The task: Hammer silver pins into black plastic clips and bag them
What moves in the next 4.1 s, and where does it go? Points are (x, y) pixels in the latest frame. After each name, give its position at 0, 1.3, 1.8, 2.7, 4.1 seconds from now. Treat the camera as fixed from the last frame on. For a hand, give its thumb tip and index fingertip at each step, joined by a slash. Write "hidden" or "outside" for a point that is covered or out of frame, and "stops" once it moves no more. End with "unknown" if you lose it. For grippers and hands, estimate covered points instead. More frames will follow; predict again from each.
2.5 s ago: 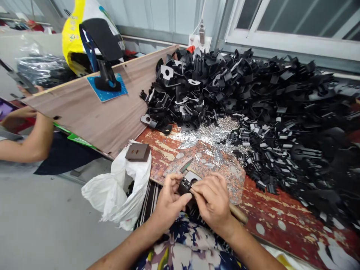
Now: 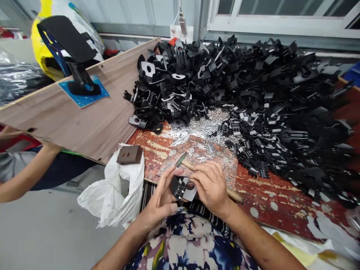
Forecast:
black plastic clip: (183, 188) (178, 183) (175, 174) (176, 173) (174, 183)
left hand: (181, 204)/(175, 168) (184, 176)/(177, 174) (181, 169)/(171, 167) (184, 168)/(173, 166) (188, 188)/(176, 172)
right hand: (194, 179)/(189, 180) (195, 174)/(189, 173) (209, 165)/(206, 152) (195, 172)/(191, 175) (185, 181)/(182, 179)

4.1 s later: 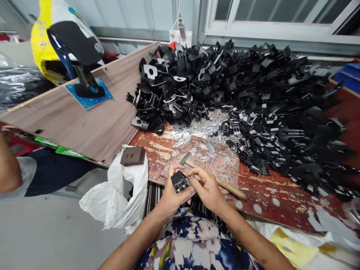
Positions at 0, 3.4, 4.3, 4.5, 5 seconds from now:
black plastic clip: hidden (208, 185) (217, 172) (211, 176) (207, 174)
small black plastic latch: hidden (260, 189) (217, 175) (210, 177) (204, 178)
left hand: (195, 186)/(182, 171) (205, 184)/(198, 184) (217, 176)/(214, 181) (213, 178)/(212, 184) (207, 180)/(203, 185)
right hand: (191, 179)/(188, 178) (267, 195)/(261, 179) (221, 177)/(210, 166) (217, 185)/(208, 174) (235, 162)/(233, 163)

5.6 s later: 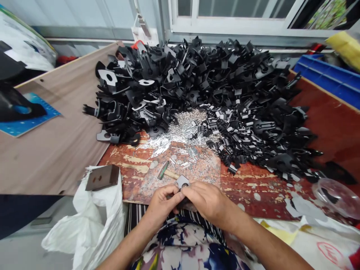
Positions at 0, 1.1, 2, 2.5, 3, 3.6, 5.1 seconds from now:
wooden-handled hammer: (177, 178) (177, 178) hidden hidden (179, 179) (182, 193) (192, 187)
black plastic clip: (183, 187) (152, 187) (153, 204) hidden hidden (152, 201) hidden
left hand: (185, 192)/(178, 204) (145, 189)/(148, 195) (150, 187)/(159, 182) unknown
right hand: (190, 199)/(181, 197) (181, 158)/(179, 161) unknown

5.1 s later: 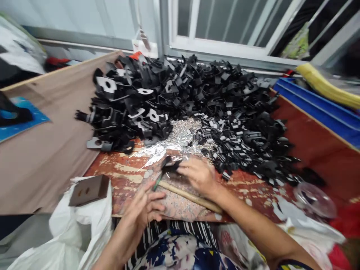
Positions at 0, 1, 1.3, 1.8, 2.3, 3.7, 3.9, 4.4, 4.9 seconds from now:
black plastic clip: (172, 167) (173, 208) (168, 211) (178, 206) (181, 199) (178, 213) (168, 210) (151, 202) (156, 198)
small black plastic latch: hidden hidden (202, 190) (203, 186) (180, 200) hidden hidden hidden hidden
left hand: (151, 195)/(157, 186) (168, 210)/(170, 207) (159, 211)/(163, 207) (177, 210)/(179, 213) (182, 205)/(185, 207) (178, 229)/(179, 232) (169, 221)/(166, 232) (145, 210)/(142, 221) (148, 196)/(155, 204)
right hand: (185, 173)/(177, 173) (217, 180)/(213, 181) (211, 179)/(204, 178) (207, 186)/(199, 186) (187, 197)/(177, 194) (183, 241)/(183, 216) (173, 215)/(174, 205) (163, 180)/(162, 179) (168, 200)/(168, 204)

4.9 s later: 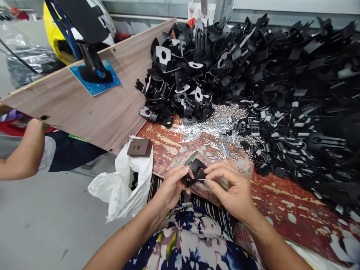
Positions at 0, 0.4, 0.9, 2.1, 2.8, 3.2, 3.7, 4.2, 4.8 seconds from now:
wooden-handled hammer: (219, 180) (219, 180) (219, 180) (206, 175) (218, 180) stops
black plastic clip: (195, 172) (196, 172) (193, 173) (178, 180) (339, 127) hidden hidden hidden hidden
black plastic clip: hidden hidden hidden hidden hidden (201, 103) (204, 139) (199, 179) (200, 181)
small black plastic latch: hidden hidden hidden hidden hidden hidden hidden (269, 155) (242, 174)
silver pin: (202, 180) (192, 177) (190, 177) hidden hidden hidden hidden hidden hidden
left hand: (188, 167)/(192, 176) (191, 169)/(194, 175) (191, 174)/(190, 178) (172, 173)/(175, 183) (187, 170)/(188, 171) (187, 170)/(186, 173) (189, 162)/(193, 163) (191, 171)/(191, 173) (197, 182)/(196, 177)
right hand: (209, 178)/(208, 181) (199, 178)/(196, 181) (196, 182)/(195, 189) (214, 186)/(208, 172) (314, 141)/(296, 136) (209, 113)/(203, 114) (216, 140)/(212, 142) (278, 152)/(266, 145) (243, 179)/(240, 176)

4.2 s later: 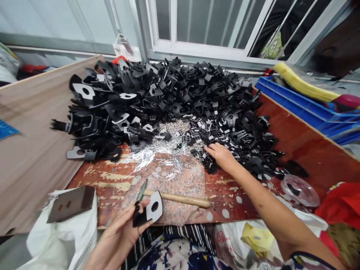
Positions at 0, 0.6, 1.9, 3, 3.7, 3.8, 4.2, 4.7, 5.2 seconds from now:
black plastic clip: (149, 209) (150, 211) (166, 200) (164, 206) (163, 207) (163, 206) (162, 205) (162, 206) (158, 206)
small black plastic latch: (209, 156) (194, 181) (166, 201) (161, 209) (159, 210) (160, 209) (159, 209) (159, 210) (155, 210)
left hand: (137, 206)/(141, 206) (143, 215)/(147, 208) (164, 207)/(169, 209) (162, 211)/(162, 217) (160, 210)/(160, 216) (160, 211)/(160, 217) (158, 213)/(158, 218) (158, 213)/(158, 219) (154, 214)/(157, 218)
right hand: (213, 151)/(205, 149) (196, 185)/(192, 184) (173, 199)/(162, 197) (193, 167)/(191, 166) (191, 160)/(187, 155) (184, 156)/(184, 150) (184, 156)/(182, 156) (196, 159)/(192, 159) (178, 175)/(178, 178)

